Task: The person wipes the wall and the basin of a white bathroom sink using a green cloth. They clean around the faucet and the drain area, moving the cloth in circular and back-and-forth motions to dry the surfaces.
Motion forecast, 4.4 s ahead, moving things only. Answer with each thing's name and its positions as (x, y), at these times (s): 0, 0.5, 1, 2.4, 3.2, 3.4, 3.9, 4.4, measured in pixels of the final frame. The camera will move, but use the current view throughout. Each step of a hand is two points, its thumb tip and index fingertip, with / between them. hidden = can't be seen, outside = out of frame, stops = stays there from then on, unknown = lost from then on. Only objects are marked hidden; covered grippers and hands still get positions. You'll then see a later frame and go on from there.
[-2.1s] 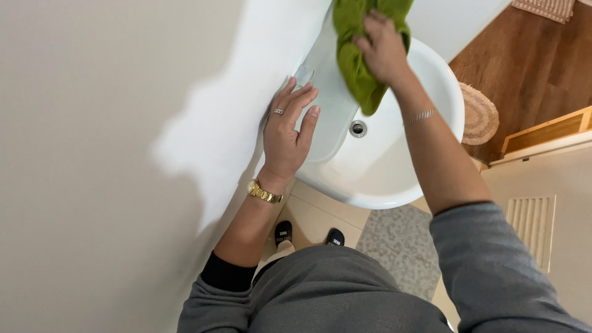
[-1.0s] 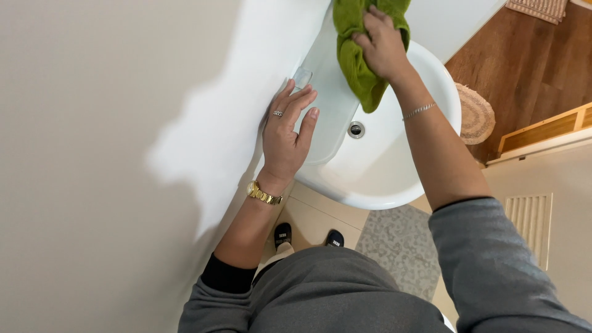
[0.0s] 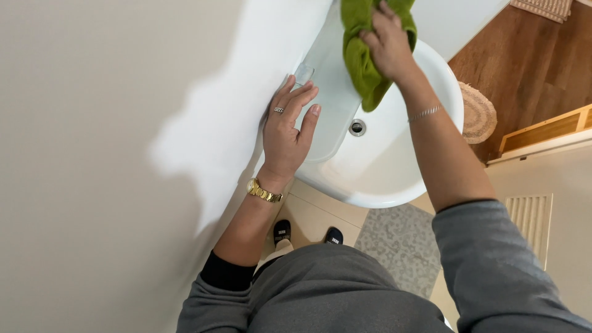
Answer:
green cloth: (372, 42) (342, 99) (373, 40) (350, 68) (376, 35) (356, 59) (352, 65) (357, 54)
right hand: (361, 34)/(359, 27) (331, 111)/(329, 89) (363, 35)/(359, 25) (330, 78)/(340, 52) (360, 15)/(372, 19) (338, 65)/(345, 45) (339, 75)/(339, 54) (339, 61)/(346, 38)

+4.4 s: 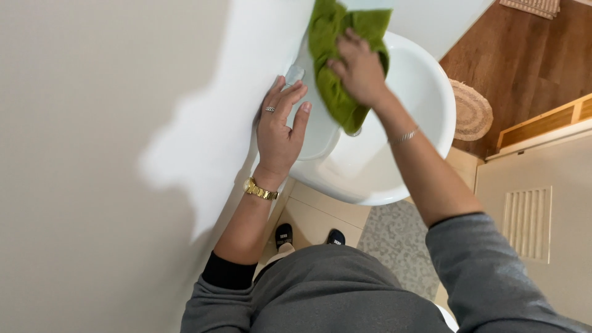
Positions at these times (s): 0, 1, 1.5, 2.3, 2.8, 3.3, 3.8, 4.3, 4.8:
green cloth: (346, 56) (334, 84) (327, 101) (327, 107) (351, 66) (360, 144) (328, 182) (327, 179) (339, 183)
left hand: (308, 105)/(306, 87) (316, 118)/(318, 99) (326, 118)/(318, 88) (325, 118)/(314, 83) (330, 119)/(323, 91) (334, 121)/(325, 96) stops

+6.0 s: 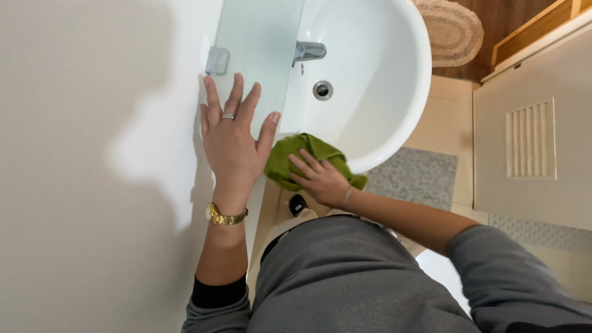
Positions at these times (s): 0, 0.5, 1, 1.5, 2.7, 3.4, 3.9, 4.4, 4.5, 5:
green cloth: (308, 162) (310, 103) (305, 155) (419, 75) (405, 111) (318, 155) (419, 92) (424, 72) (420, 92) (352, 151)
left hand: (279, 115)/(257, 85) (276, 114)/(256, 87) (274, 103)/(253, 77) (284, 99)/(258, 74) (281, 100)/(258, 75) (280, 96)/(255, 69) (281, 97)/(256, 70) (284, 99)/(260, 72) (285, 98)/(260, 72) (347, 153)/(344, 130)
right hand: (304, 179)/(288, 171) (285, 105)/(280, 90) (305, 189)/(290, 172) (412, 93)/(402, 78) (389, 141)/(385, 126) (314, 180)/(290, 170) (414, 122)/(405, 97) (413, 86)/(411, 66) (407, 115)/(401, 98) (331, 180)/(321, 167)

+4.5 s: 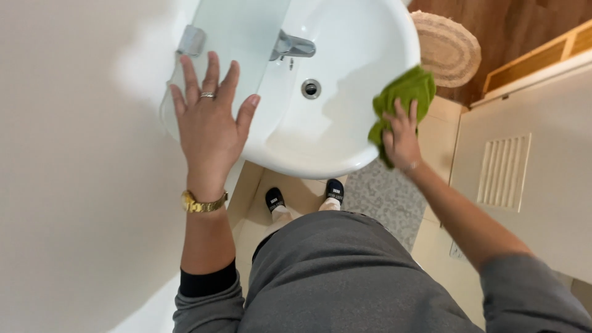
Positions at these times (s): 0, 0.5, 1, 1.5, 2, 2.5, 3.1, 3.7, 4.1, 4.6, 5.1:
green cloth: (401, 109) (328, 156) (415, 72) (388, 134) (522, 37) (407, 88) (411, 33) (355, 148) (409, 74) (355, 154) (329, 170)
left hand: (256, 95)/(235, 62) (319, 158)/(319, 135) (325, 159)/(319, 142) (334, 151)/(327, 136) (333, 153)/(325, 136) (335, 152)/(327, 135) (336, 153)/(326, 133) (337, 159)/(329, 129) (335, 158)/(328, 131) (345, 166)/(339, 135) (321, 172)/(326, 155)
right hand: (386, 130)/(383, 112) (303, 182)/(294, 167) (403, 94)/(398, 75) (364, 157)/(373, 135) (527, 41)/(551, 24) (385, 99)/(401, 72) (397, 42)/(408, 16) (339, 170)/(329, 151) (399, 89)/(403, 67) (337, 186)/(330, 168) (361, 128)/(358, 119)

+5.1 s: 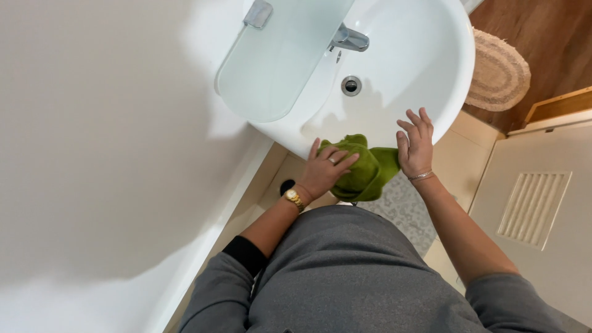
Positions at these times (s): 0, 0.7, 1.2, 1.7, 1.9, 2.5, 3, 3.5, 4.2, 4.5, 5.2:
green cloth: (358, 169) (305, 116) (308, 135) (323, 88) (318, 114) (436, 108) (407, 138) (454, 65) (433, 115) (459, 49) (443, 116)
left hand: (349, 170)/(358, 154) (289, 123)/(297, 114) (285, 133)/(288, 118) (294, 131)/(289, 116) (308, 133)/(305, 109) (350, 147)/(348, 124) (352, 146)/(348, 124) (353, 147)/(348, 128) (372, 157)/(371, 136) stops
right hand: (399, 133)/(397, 123) (393, 131)/(395, 125) (295, 165)/(293, 135) (288, 92)/(297, 72) (289, 142)/(290, 122) (445, 131)/(434, 117) (390, 159)/(401, 149) (442, 84)/(465, 73) (418, 127)/(436, 116) (450, 70)/(469, 60) (448, 144)/(458, 114)

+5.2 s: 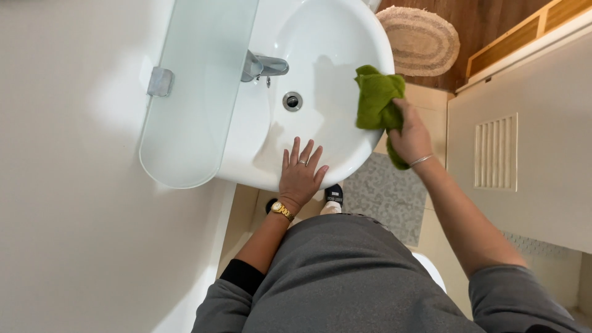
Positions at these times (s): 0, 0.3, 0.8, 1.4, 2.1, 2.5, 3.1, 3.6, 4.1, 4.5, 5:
green cloth: (381, 106) (351, 138) (369, 61) (314, 164) (341, 152) (348, 143) (327, 158) (342, 144) (372, 96) (355, 146) (333, 165)
left hand: (327, 166)/(322, 147) (336, 167)/(329, 141) (350, 177)/(349, 150) (327, 174)/(326, 144) (342, 174)/(335, 144) (337, 158)/(323, 142) (340, 186)/(324, 156) (365, 166)/(341, 140) (399, 108)/(368, 84) (373, 165)/(352, 133) (291, 148)/(278, 138)
right hand: (395, 131)/(393, 102) (350, 167)/(342, 153) (375, 78)/(368, 66) (315, 180)/(314, 173) (359, 161)/(342, 146) (373, 134)/(358, 117) (326, 162)/(321, 154) (349, 145)/(342, 139) (383, 85)/(369, 76) (359, 156)/(344, 133) (343, 171)/(329, 160)

